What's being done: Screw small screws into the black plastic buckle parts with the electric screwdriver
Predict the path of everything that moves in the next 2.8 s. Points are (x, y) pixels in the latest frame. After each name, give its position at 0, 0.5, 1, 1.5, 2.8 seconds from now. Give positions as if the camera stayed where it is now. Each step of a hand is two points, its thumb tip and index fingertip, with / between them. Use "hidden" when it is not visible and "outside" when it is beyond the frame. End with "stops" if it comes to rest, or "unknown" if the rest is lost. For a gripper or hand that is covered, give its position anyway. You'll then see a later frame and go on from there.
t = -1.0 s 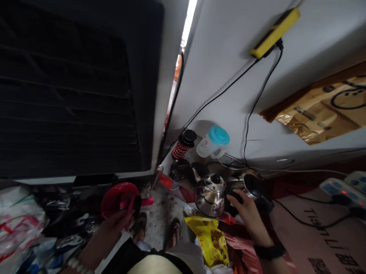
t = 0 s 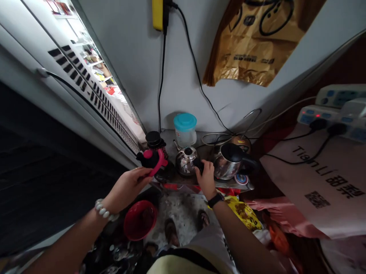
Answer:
dark bottle with pink handle: (152, 160) (160, 168) (159, 168) (160, 169) (155, 168)
left hand: (153, 177)/(155, 173) (163, 182)/(166, 183) (166, 176)/(154, 167) (167, 176)/(154, 166) unknown
right hand: (198, 167)/(200, 162) (167, 181)/(165, 179) (160, 158)/(162, 160) (163, 164)/(160, 163) (161, 160)/(156, 152)

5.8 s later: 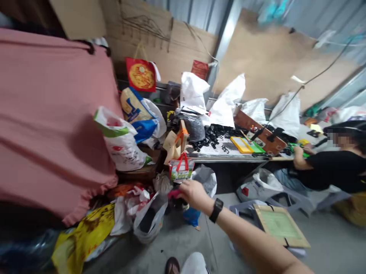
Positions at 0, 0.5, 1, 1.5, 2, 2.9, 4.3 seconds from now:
dark bottle with pink handle: (178, 200) (198, 143) (196, 137) (225, 146) (226, 145) (228, 145) (229, 143)
bunch of black plastic buckle parts: hidden hidden hidden (194, 147) (193, 147) (194, 147) (210, 143)
right hand: (176, 194)/(181, 193) (201, 138)/(203, 140) (199, 131)/(201, 134) (227, 141)/(228, 145) unknown

